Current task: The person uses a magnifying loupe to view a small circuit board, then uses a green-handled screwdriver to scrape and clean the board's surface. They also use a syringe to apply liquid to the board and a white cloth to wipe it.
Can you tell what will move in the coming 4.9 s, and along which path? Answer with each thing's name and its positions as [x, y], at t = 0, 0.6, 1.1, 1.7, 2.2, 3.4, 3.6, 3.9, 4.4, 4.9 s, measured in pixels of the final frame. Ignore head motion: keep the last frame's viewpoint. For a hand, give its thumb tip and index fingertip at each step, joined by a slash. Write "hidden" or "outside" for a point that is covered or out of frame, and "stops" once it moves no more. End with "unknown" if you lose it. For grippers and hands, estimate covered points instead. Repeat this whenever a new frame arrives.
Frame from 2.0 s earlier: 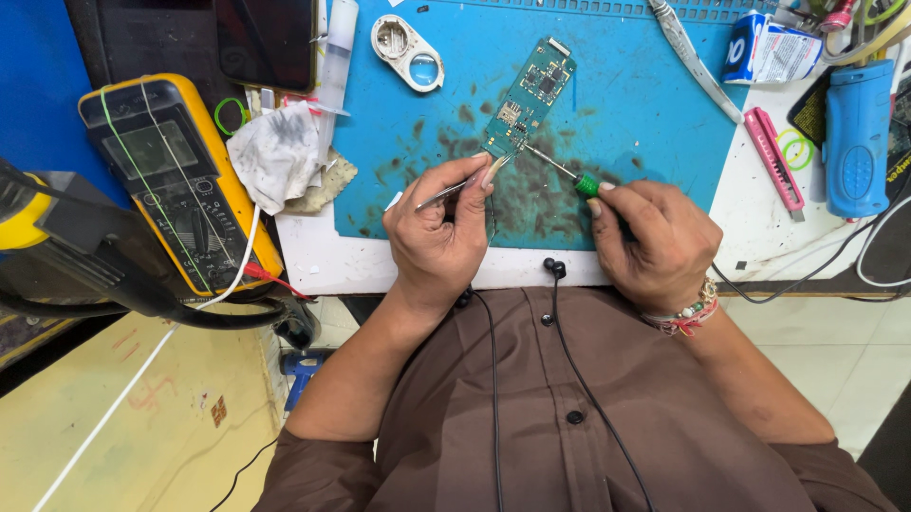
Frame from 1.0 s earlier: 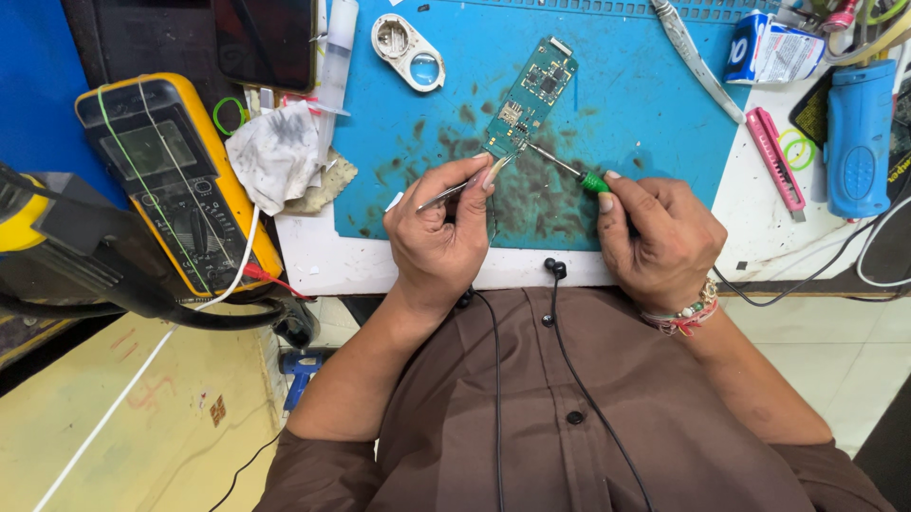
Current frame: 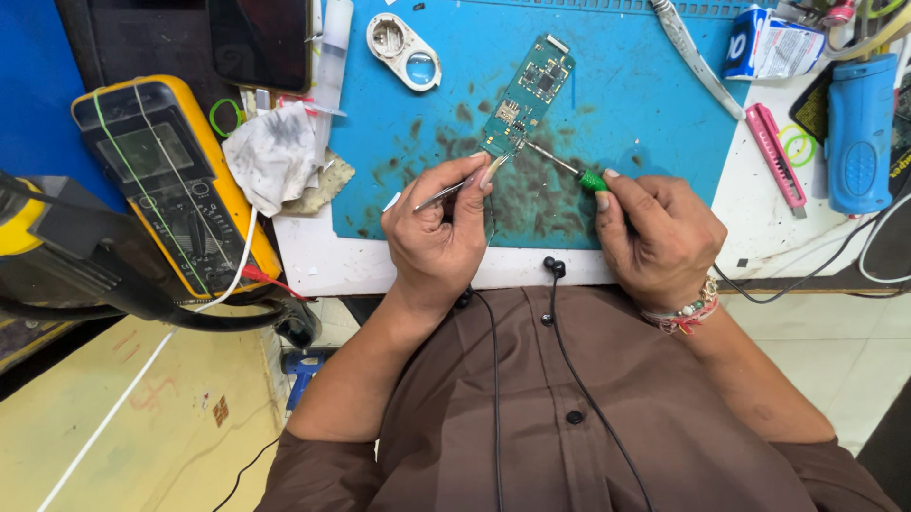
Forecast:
green-handled soldering iron: [594, 182] [594, 181] [590, 190] [589, 194] [589, 188] [704, 137] [728, 134] [764, 131] [668, 118] [678, 119]
curved metal tweezers: [457, 186] [460, 185] [456, 186] [458, 187] [458, 183] [453, 190] [452, 186] [451, 186] [448, 216] [474, 294]
left hand: [484, 174]/[478, 155] [486, 172]/[479, 155] [484, 173]/[478, 155] [483, 173]/[479, 156] [483, 170]/[477, 152] [483, 180]/[478, 161] [480, 175]/[474, 159] [479, 174]/[471, 158] [471, 204]/[465, 186] [499, 285]/[495, 264]
right hand: [603, 192]/[611, 174] [605, 192]/[613, 175] [599, 200]/[613, 183] [596, 207]/[607, 196] [601, 201]/[610, 186] [713, 189]/[709, 168] [765, 223]/[733, 178] [864, 220]/[777, 176] [689, 187]/[645, 157] [606, 254]/[600, 219]

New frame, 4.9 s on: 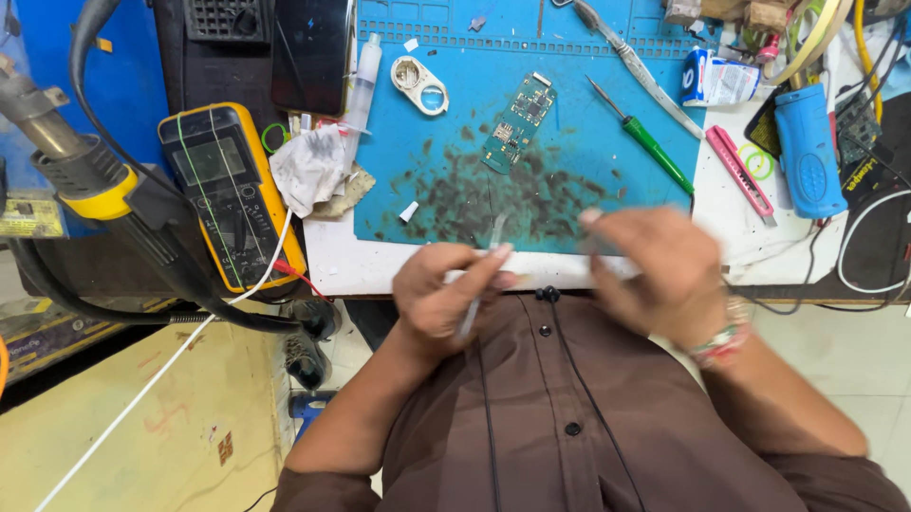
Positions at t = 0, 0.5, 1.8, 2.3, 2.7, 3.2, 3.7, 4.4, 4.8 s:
curved metal tweezers: [481, 277] [598, 243] [610, 223] [584, 232] [588, 224] [624, 212] [640, 198] [576, 216] [480, 178]
small black round jar: hidden hidden [520, 214] [535, 210] [533, 206] [518, 204] [494, 55] stops
left hand: [503, 273]/[499, 247] [512, 267]/[489, 223] [521, 226]/[506, 196] [532, 225]/[517, 198] [531, 221]/[516, 197] [523, 200]/[506, 175] [541, 170]/[545, 137] [556, 202]/[574, 175] [502, 170]/[495, 162]
right hand: [596, 246]/[586, 210] [564, 233]/[574, 217] [581, 224]/[596, 208] [557, 227]/[566, 212] [563, 217]/[570, 204] [604, 211]/[610, 201] [617, 196]/[629, 186] [578, 233]/[591, 200] [719, 144]/[655, 152]

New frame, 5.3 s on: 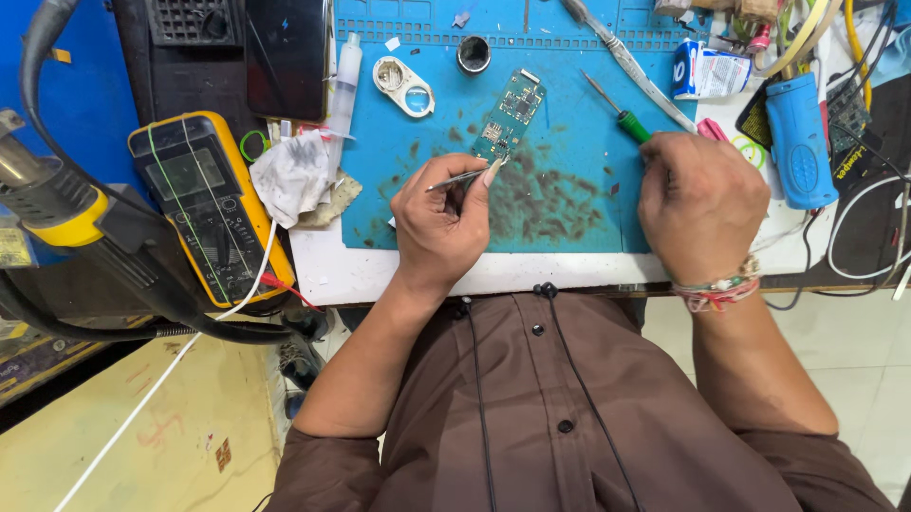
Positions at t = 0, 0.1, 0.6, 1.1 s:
green-handled soldering iron: [638, 131] [643, 129] [662, 200] [569, 221]
right hand: [652, 154]/[648, 150] [662, 157]/[648, 148] [648, 219]/[664, 193] [563, 226]/[568, 209]

